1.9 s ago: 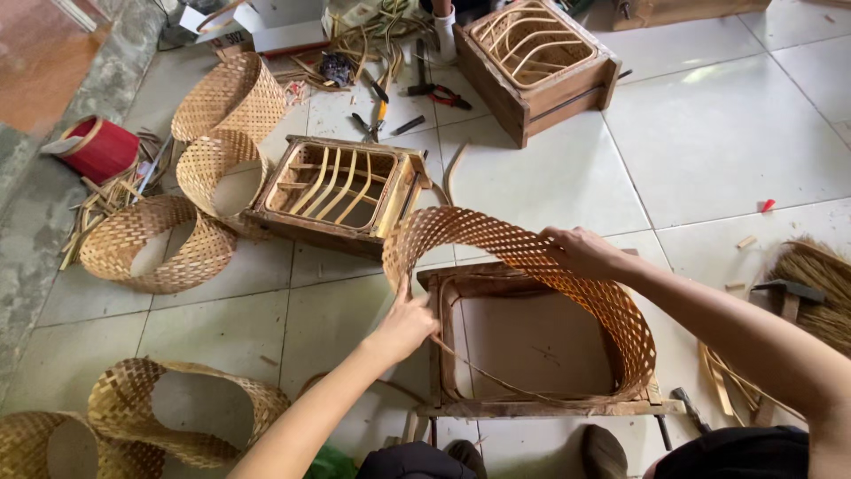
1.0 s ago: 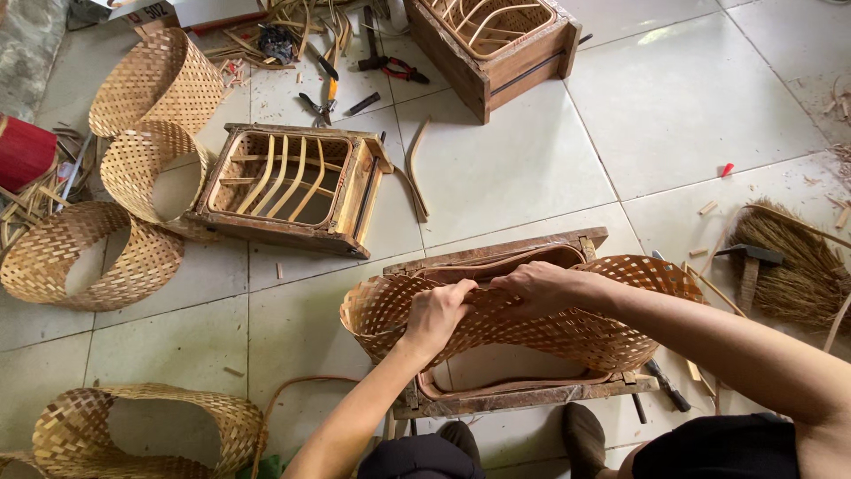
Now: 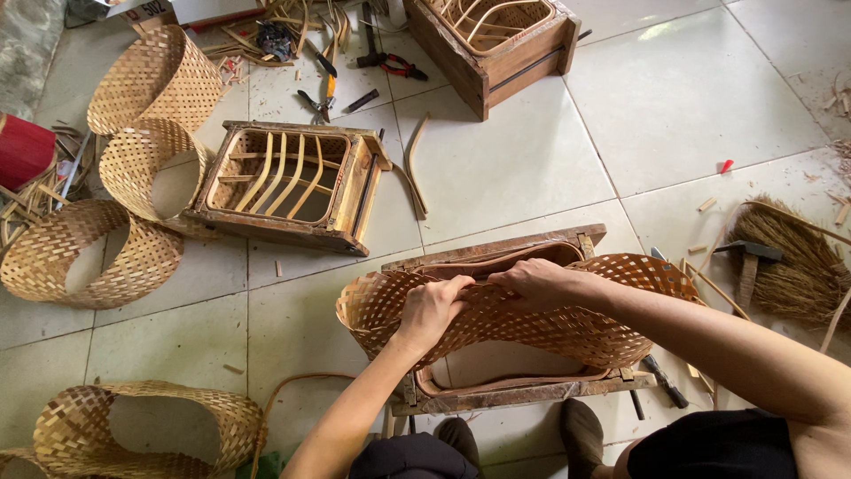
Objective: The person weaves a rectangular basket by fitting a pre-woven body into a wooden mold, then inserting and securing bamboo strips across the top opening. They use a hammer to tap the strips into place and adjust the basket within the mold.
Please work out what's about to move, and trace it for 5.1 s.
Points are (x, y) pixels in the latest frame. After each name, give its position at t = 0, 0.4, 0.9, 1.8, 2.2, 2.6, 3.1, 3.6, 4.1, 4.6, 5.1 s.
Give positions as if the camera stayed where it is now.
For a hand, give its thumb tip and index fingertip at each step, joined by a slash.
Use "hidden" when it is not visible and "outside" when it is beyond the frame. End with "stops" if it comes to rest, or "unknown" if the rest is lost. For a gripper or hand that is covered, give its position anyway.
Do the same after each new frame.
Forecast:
woven bamboo basket body: (515, 314) (512, 314) (444, 309) (515, 319) (510, 324) (509, 324) (508, 315) (498, 319) (497, 321) (508, 320) (498, 319)
left hand: (464, 302)/(469, 280) (465, 298)/(471, 280) (259, 335)/(276, 302) (417, 313)/(418, 318) (420, 315)/(413, 328) (453, 313)/(422, 298) (478, 320)/(478, 312) (482, 324)/(483, 317) (496, 327)/(491, 302) (419, 280)/(407, 250) (462, 355)/(453, 324)
right hand: (503, 306)/(490, 285) (498, 293)/(485, 279) (465, 292)/(441, 287) (511, 314)/(513, 315) (493, 317)/(498, 318) (485, 318)/(491, 320) (498, 316)/(486, 300) (592, 330)/(587, 304) (580, 326)/(581, 307) (554, 272)/(552, 232) (520, 316)/(502, 289)

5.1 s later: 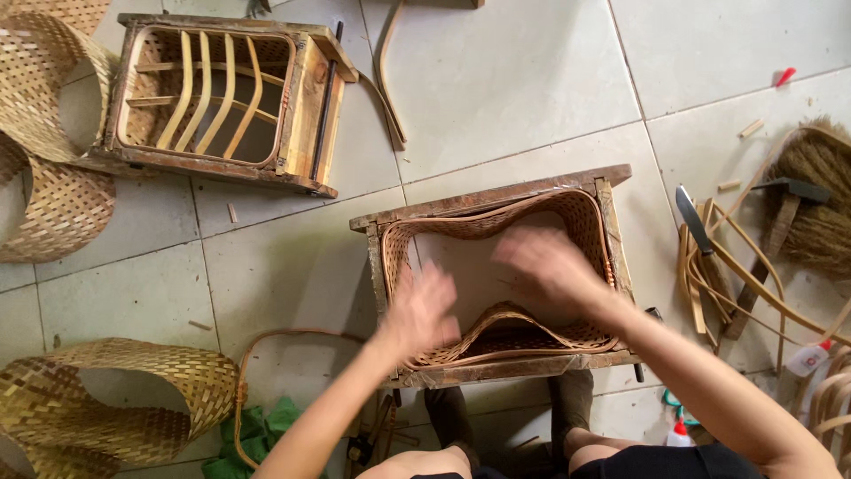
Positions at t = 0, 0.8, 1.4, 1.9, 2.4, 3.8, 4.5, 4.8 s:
woven bamboo basket body: (495, 279) (490, 283) (497, 285) (494, 285) (497, 279) (485, 300) (505, 287) (505, 287)
rectangular bamboo hoop: (800, 224) (800, 224) (800, 224) (800, 224) (800, 224) (800, 224) (782, 184) (559, 236)
left hand: (453, 322)/(443, 283) (517, 386)/(522, 334) (525, 384)/(520, 326) (515, 387)/(519, 339) (528, 346)/(526, 317) (493, 230)/(480, 194) (525, 262)/(525, 226) (533, 327)/(567, 310)
right hand: (519, 276)/(500, 244) (613, 366)/(611, 344) (596, 191)/(584, 149) (489, 341)/(476, 338) (495, 317)/(479, 306) (677, 249)/(680, 237) (796, 318)/(783, 299) (838, 245)/(802, 245)

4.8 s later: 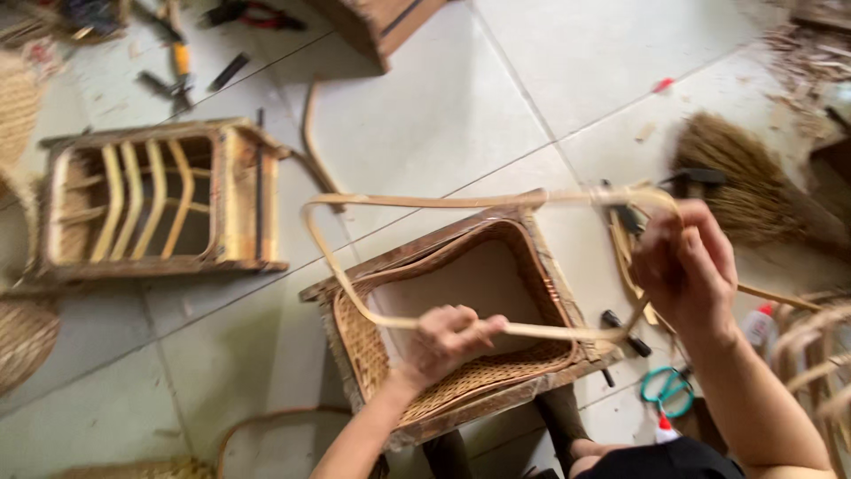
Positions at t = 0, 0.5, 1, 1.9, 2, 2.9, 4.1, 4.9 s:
rectangular bamboo hoop: (485, 266) (466, 307) (460, 302) (462, 314) (464, 314) (459, 320) (459, 313) (454, 329)
left hand: (483, 356)/(510, 333) (499, 372)/(504, 362) (478, 374)/(484, 361) (421, 290)/(420, 265) (419, 284)/(420, 264) (422, 272)/(423, 259) (443, 385)/(466, 374) (465, 413)/(471, 397)
right hand: (694, 231)/(670, 236) (470, 247)/(472, 240) (481, 226)/(495, 214) (544, 286)/(515, 257) (538, 288)/(517, 262) (505, 322)/(495, 316) (486, 365)/(471, 369) (505, 412)/(482, 395)

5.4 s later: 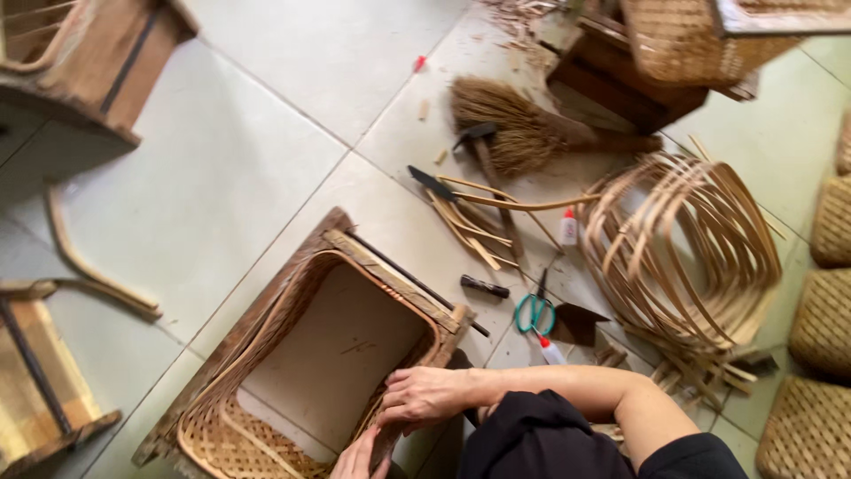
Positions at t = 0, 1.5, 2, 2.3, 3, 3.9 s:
woven bamboo basket body: (312, 370) (255, 356) (246, 358) (260, 372) stops
thin bamboo rim hoop: hidden (322, 293) (297, 303) (302, 305) (313, 312) (312, 321)
left hand: (386, 451)/(372, 424) (314, 444)/(306, 436) (348, 449)/(306, 443) (342, 442)/(313, 444) (346, 451)/(318, 452) (346, 452)/(315, 456)
right hand: (401, 429)/(376, 421) (374, 387)/(337, 390) (347, 406)/(334, 406) (346, 407)/(338, 410) (348, 213)/(350, 192) (373, 249)/(375, 235)

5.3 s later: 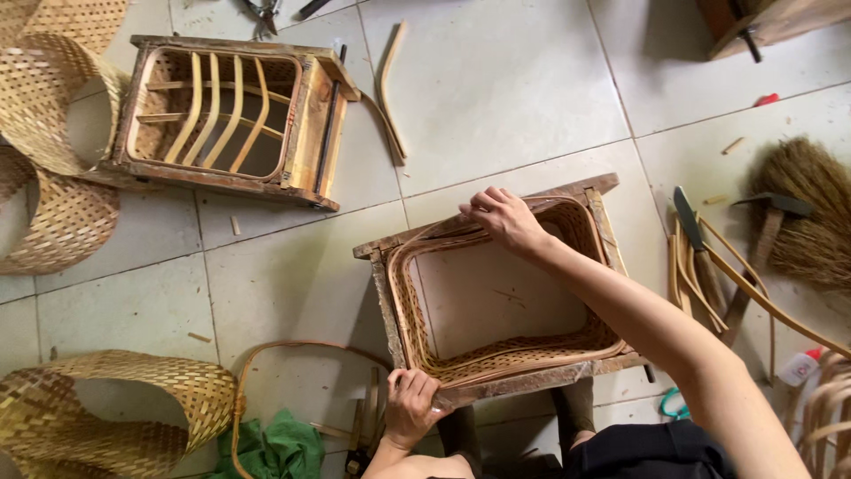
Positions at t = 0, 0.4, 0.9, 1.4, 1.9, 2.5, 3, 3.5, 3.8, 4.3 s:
thin bamboo rim hoop: (505, 290) (504, 292) (507, 295) (500, 298) (505, 301) (495, 298) (491, 302) (492, 302) (502, 301) (504, 303)
left hand: (458, 403)/(435, 386) (462, 411)/(437, 385) (394, 286)/(374, 292) (456, 256)/(468, 229) (486, 256)/(495, 237) (483, 252)/(496, 237) (503, 271)/(502, 264) (490, 256)/(484, 255) (499, 254)/(489, 211) (518, 243)/(487, 211)
right hand: (481, 207)/(459, 198) (489, 239)/(476, 231) (496, 261)/(482, 250) (491, 255)/(478, 238) (594, 278)/(615, 263) (613, 268)/(610, 260) (602, 263)/(602, 264) (610, 275)/(613, 267) (496, 378)/(504, 366) (482, 386)/(494, 373)

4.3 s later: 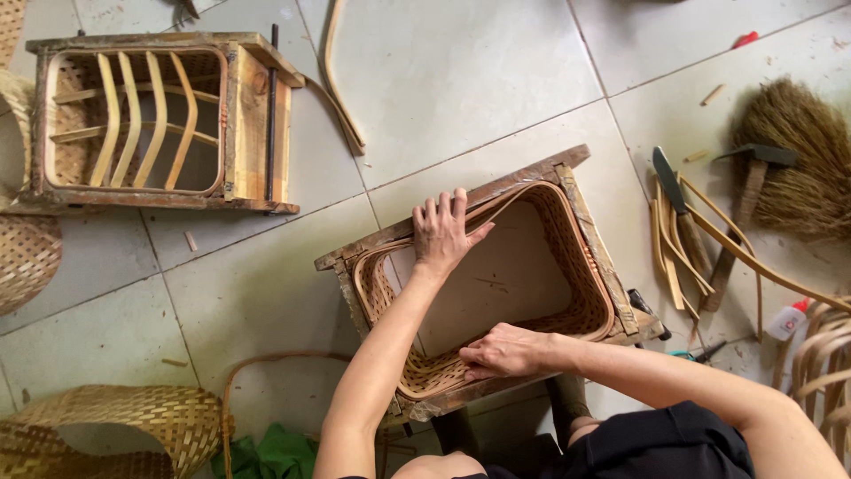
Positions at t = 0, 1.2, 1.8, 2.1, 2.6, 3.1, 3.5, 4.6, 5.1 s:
woven bamboo basket body: (483, 290) (483, 290) (483, 290) (483, 290) (483, 290) (483, 290) (454, 268) (449, 265) (424, 279)
rectangular wooden mold: (487, 290) (487, 290) (487, 290) (487, 290) (487, 290) (479, 291) (455, 270) (449, 267) (424, 282)
thin bamboo rim hoop: (484, 287) (481, 276) (484, 273) (484, 277) (483, 277) (477, 287) (452, 264) (445, 260) (417, 273)
left hand: (492, 222)/(456, 192) (357, 269)/(340, 275) (361, 264)/(345, 272) (403, 379)/(400, 373) (400, 377)/(401, 369) (482, 403)/(488, 341) (439, 370)/(455, 320) (509, 347)/(534, 326) (454, 371)/(478, 355)
right hand: (469, 377)/(480, 360) (463, 235)/(432, 222) (470, 236)/(438, 220) (488, 357)/(477, 340) (485, 357)/(477, 346) (607, 318)/(588, 298) (572, 334)/(567, 325) (639, 309)/(632, 294) (763, 309)/(785, 290)

